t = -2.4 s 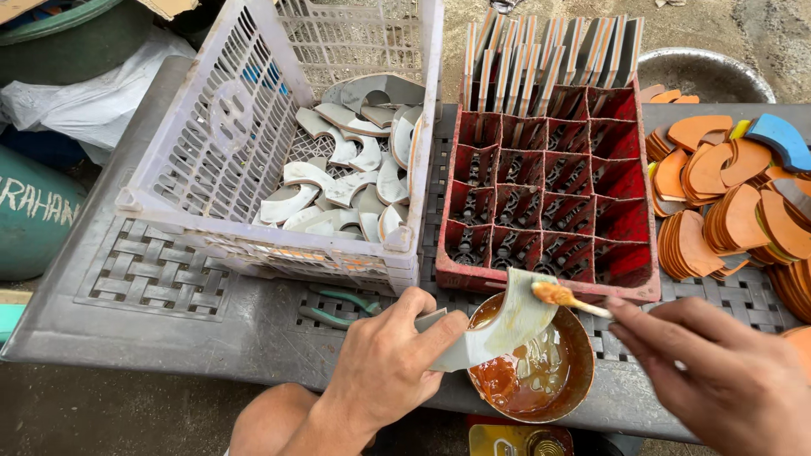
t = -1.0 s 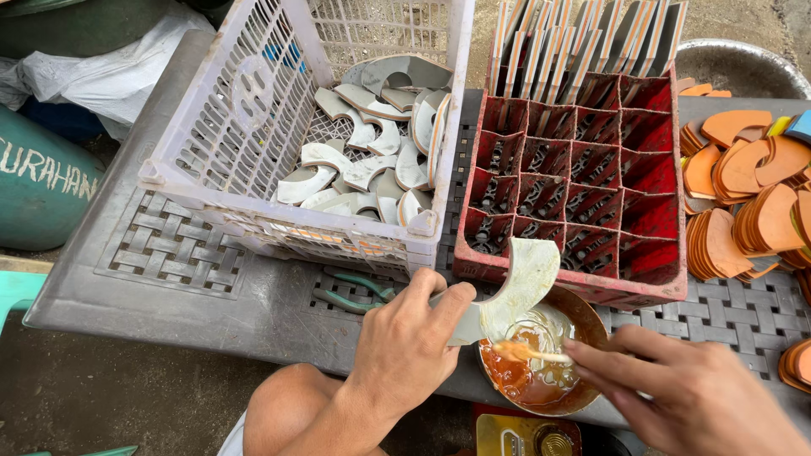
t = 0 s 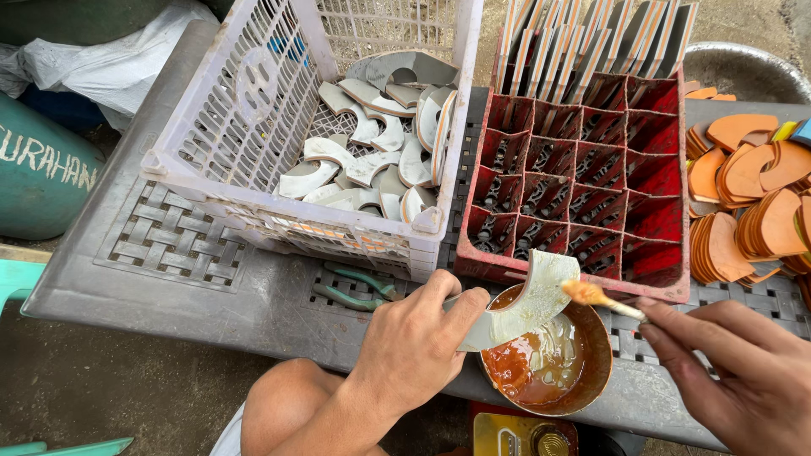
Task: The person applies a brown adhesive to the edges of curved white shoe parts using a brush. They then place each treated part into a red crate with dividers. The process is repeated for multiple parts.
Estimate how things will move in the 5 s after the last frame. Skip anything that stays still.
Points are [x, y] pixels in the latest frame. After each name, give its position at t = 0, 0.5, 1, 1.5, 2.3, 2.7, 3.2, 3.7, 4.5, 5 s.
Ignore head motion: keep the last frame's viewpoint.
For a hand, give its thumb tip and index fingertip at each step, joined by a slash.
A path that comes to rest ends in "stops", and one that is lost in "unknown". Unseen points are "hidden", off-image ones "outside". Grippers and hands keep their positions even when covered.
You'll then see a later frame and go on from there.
toothbrush glue brush: [627, 310] [588, 333] outside outside outside [783, 369] [791, 347] [758, 335] [698, 341] [707, 340]
curved white shoe part: [522, 315] [525, 315] [491, 215] [758, 48] [618, 56] [609, 69] [603, 73] stops
left hand: [462, 329]/[479, 294] [461, 333]/[476, 296] [436, 309]/[425, 197] [643, 82]/[655, 16] [582, 65]/[582, 32] [582, 71]/[586, 42] [569, 78]/[607, 39] outside [312, 165]/[334, 145] [265, 81]/[235, 50]
right hand: [640, 340]/[633, 308] [631, 342]/[626, 305] outside outside outside [796, 387]/[806, 356] [797, 365]/[800, 330] [767, 354]/[767, 328] [705, 353]/[705, 332] [714, 366]/[710, 334]

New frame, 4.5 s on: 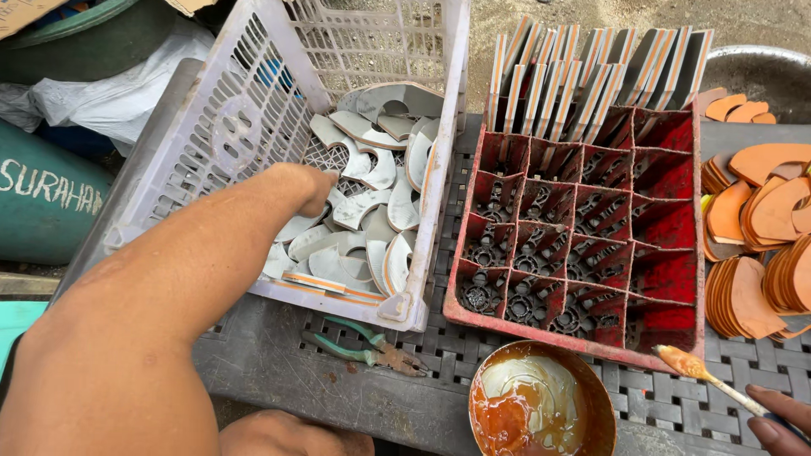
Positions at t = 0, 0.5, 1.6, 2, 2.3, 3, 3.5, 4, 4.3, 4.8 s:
toothbrush glue brush: [738, 396] [749, 421] outside outside outside [570, 432] outside outside outside [533, 437]
curved white shoe part: hidden [210, 135] [442, 407] [401, 432] outside outside outside outside [421, 450] [495, 415]
left hand: [306, 205]/[330, 180] [218, 163]/[183, 132] outside/[418, 429] outside/[400, 453] outside outside outside outside outside outside/[500, 447]
right hand: [746, 412]/[746, 385] [757, 454]/[753, 414] outside outside/[743, 454] outside/[667, 451] outside/[568, 442] outside outside outside outside/[556, 441]

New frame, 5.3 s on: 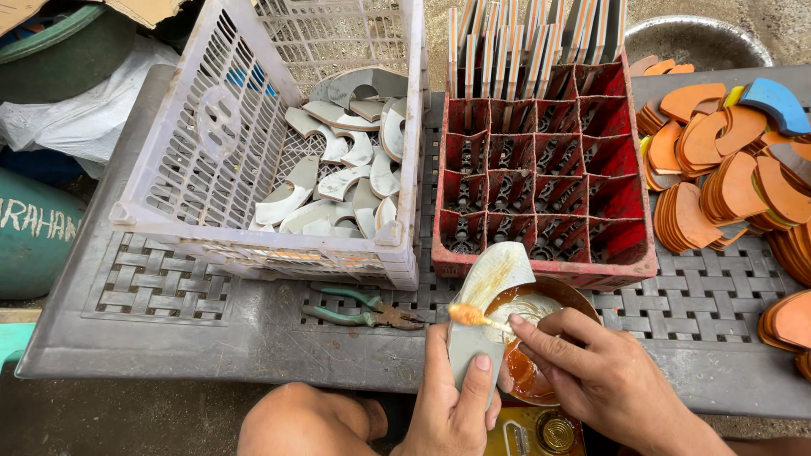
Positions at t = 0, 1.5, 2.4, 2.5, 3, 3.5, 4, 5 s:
toothbrush glue brush: [504, 327] [546, 267] [540, 331] [533, 335] [577, 292] [541, 269] [604, 285] [600, 312]
curved white shoe part: [475, 304] [458, 300] [497, 318] [492, 318] [475, 301] [457, 296] [510, 314] [521, 341]
left hand: [481, 354]/[482, 331] [473, 352]/[473, 330] [490, 366]/[495, 340] [490, 365]/[495, 340] [480, 353]/[479, 330] [471, 354]/[468, 328] [463, 348]/[474, 297] [449, 350]/[485, 323]
right hand: [551, 350]/[523, 313] [565, 311]/[563, 273] [593, 363]/[556, 323] [594, 366]/[554, 323] [590, 333]/[577, 297] [566, 312]/[554, 269] [637, 316]/[624, 277] [637, 319]/[622, 288]

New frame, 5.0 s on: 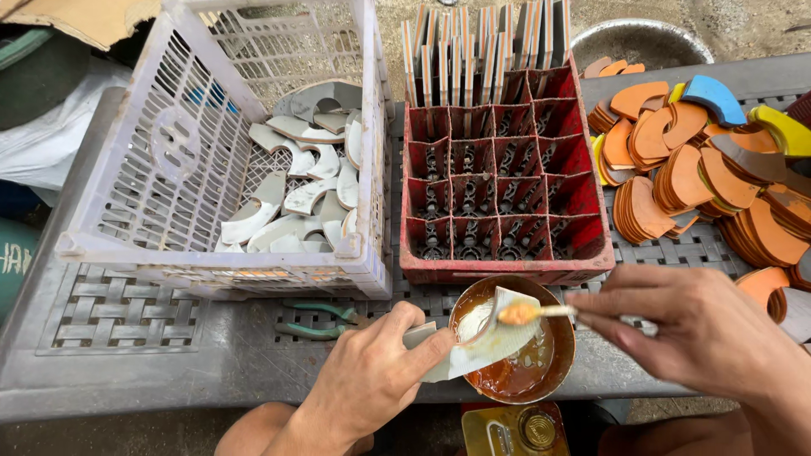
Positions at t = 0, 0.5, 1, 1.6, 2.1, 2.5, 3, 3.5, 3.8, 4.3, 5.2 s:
toothbrush glue brush: [564, 310] [566, 285] [540, 295] [499, 336] [512, 344] [511, 329] [520, 343] [524, 303] [570, 253] [794, 210] [746, 241]
curved white shoe part: [488, 347] [485, 341] [469, 320] [462, 309] [463, 312] [466, 314] [453, 311] [460, 322] [480, 331] [380, 253] [518, 50]
left hand: [419, 362]/[450, 332] [421, 363]/[449, 327] [417, 356]/[427, 310] [416, 352]/[421, 307] [407, 348]/[417, 306] [404, 349]/[418, 311] [406, 346]/[409, 304] [411, 361]/[417, 317] [413, 369]/[425, 325] [374, 330]/[330, 225] [525, 25]/[524, 2]
right hand: [599, 315]/[583, 285] [597, 312]/[579, 279] [573, 332]/[550, 295] [546, 357]/[518, 321] [552, 367]/[521, 329] [559, 360]/[517, 320] [568, 362]/[530, 324] [555, 327]/[538, 294] [598, 276]/[587, 246] [792, 232]/[796, 213] [755, 256]/[749, 224]

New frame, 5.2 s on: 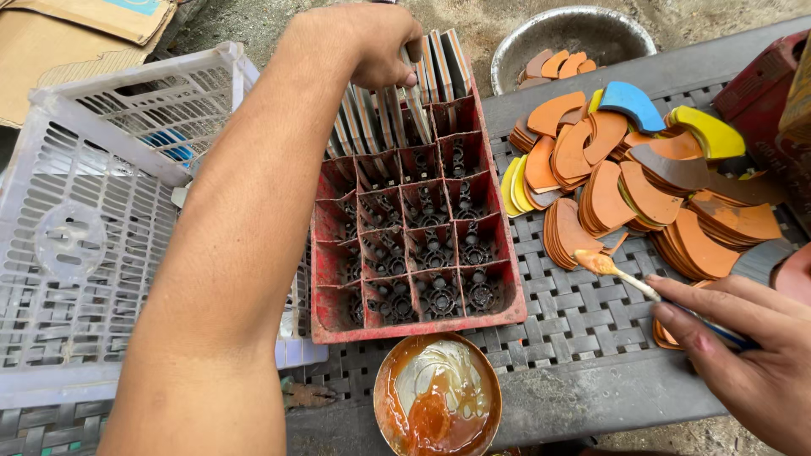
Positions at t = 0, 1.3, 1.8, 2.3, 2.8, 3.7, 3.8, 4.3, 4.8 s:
toothbrush glue brush: [655, 296] [610, 296] [569, 315] [569, 330] [555, 372] [522, 381] [503, 393] [458, 443] [461, 435]
curved white shoe part: [416, 101] [430, 120] stops
curved white shoe part: hidden hidden hidden outside [345, 409] outside outside outside outside
right hand: [664, 313]/[657, 276] [620, 312]/[613, 286] [581, 341]/[574, 310] [578, 354]/[568, 321] [563, 390]/[562, 358] [534, 409]/[525, 376] [521, 414]/[511, 381] [471, 451]/[467, 440] [485, 441]/[481, 432]

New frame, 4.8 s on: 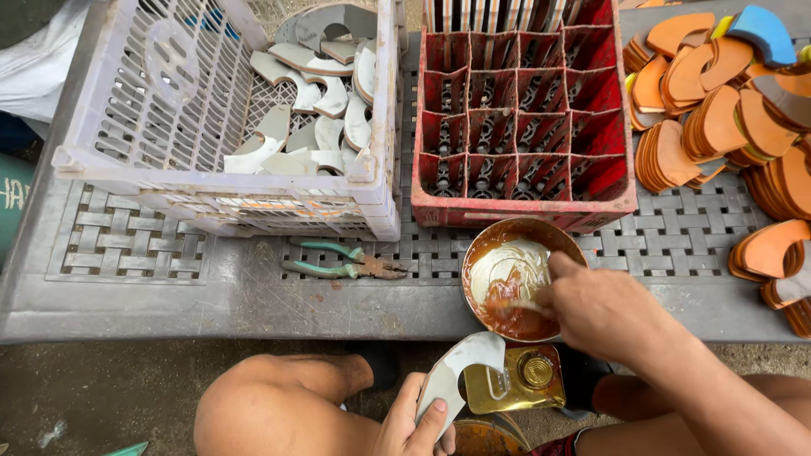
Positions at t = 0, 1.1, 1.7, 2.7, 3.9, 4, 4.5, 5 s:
toothbrush glue brush: [532, 307] hidden [512, 255] [533, 233] [517, 260] [501, 283] [520, 300] [535, 294]
curved white shoe part: [446, 374] [413, 311] [449, 277] [439, 266] [455, 276] [455, 278] [464, 281] [471, 282]
left hand: [440, 401]/[450, 389] [412, 372]/[412, 344] [460, 322]/[458, 300] [455, 323]/[450, 302] [458, 328]/[454, 296] [458, 329]/[456, 297] [468, 333]/[467, 300] [472, 331]/[470, 303]
right hand: [561, 310]/[551, 307] [660, 311]/[655, 269] [543, 297]/[523, 258] [545, 283]/[537, 239] [547, 296]/[531, 259] [549, 314]/[519, 277] [570, 328]/[529, 290] [581, 326]/[538, 285]

